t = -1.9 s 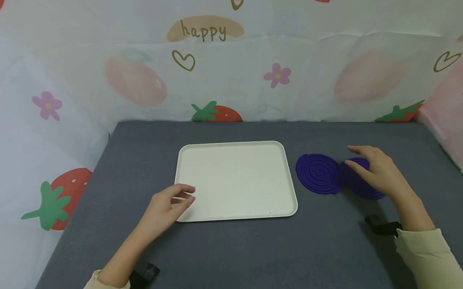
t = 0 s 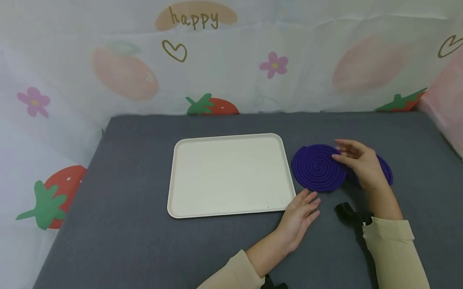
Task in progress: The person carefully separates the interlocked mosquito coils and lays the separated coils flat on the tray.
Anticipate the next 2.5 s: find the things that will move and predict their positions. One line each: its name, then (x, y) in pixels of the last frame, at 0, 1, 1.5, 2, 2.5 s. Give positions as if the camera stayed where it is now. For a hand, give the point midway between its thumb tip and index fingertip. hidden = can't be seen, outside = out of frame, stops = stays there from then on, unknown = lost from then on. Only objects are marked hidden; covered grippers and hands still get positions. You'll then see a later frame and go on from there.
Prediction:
purple spiral mosquito coil: (319, 168) (314, 160) (281, 150) (259, 143) (241, 140)
purple spiral mosquito coil: (319, 168) (314, 160) (281, 150) (259, 143) (241, 140)
left hand: (303, 192) (301, 180) (271, 163) (249, 154) (230, 152)
right hand: (322, 149) (325, 145) (298, 151) (276, 149) (258, 146)

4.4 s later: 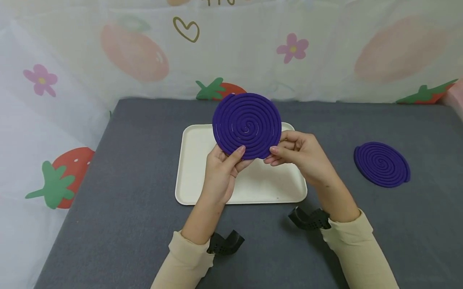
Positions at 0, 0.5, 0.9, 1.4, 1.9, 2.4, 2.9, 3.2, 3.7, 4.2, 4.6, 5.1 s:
purple spiral mosquito coil: (247, 126) (264, 137) (262, 147) (260, 147) (254, 141) (259, 143) (260, 145) (263, 145) (263, 147) stops
purple spiral mosquito coil: (247, 126) (264, 137) (262, 147) (260, 147) (254, 141) (259, 143) (260, 145) (264, 145) (264, 147) stops
left hand: (240, 140) (250, 149) (251, 150) (249, 149) (244, 146) (247, 149) (250, 153) (249, 154) stops
right hand: (264, 148) (268, 137) (264, 140) (262, 140) (258, 143) (260, 142) (261, 143) (264, 142) (264, 144) (264, 146) (263, 149) (268, 149)

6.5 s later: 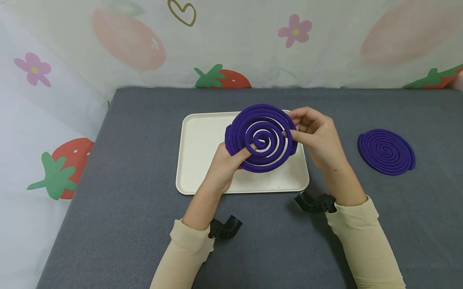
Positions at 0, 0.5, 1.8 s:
purple spiral mosquito coil: (261, 138) (264, 145) (274, 142)
purple spiral mosquito coil: (263, 138) (265, 143) (277, 140)
left hand: (252, 144) (252, 152) (254, 154)
right hand: (280, 127) (278, 130) (289, 122)

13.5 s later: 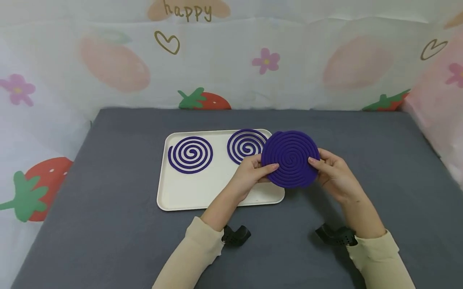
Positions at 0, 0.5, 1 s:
interlocked purple mosquito coil pair: (291, 159) (269, 157) hidden
left hand: (274, 163) (251, 161) unknown
right hand: (299, 155) (270, 153) unknown

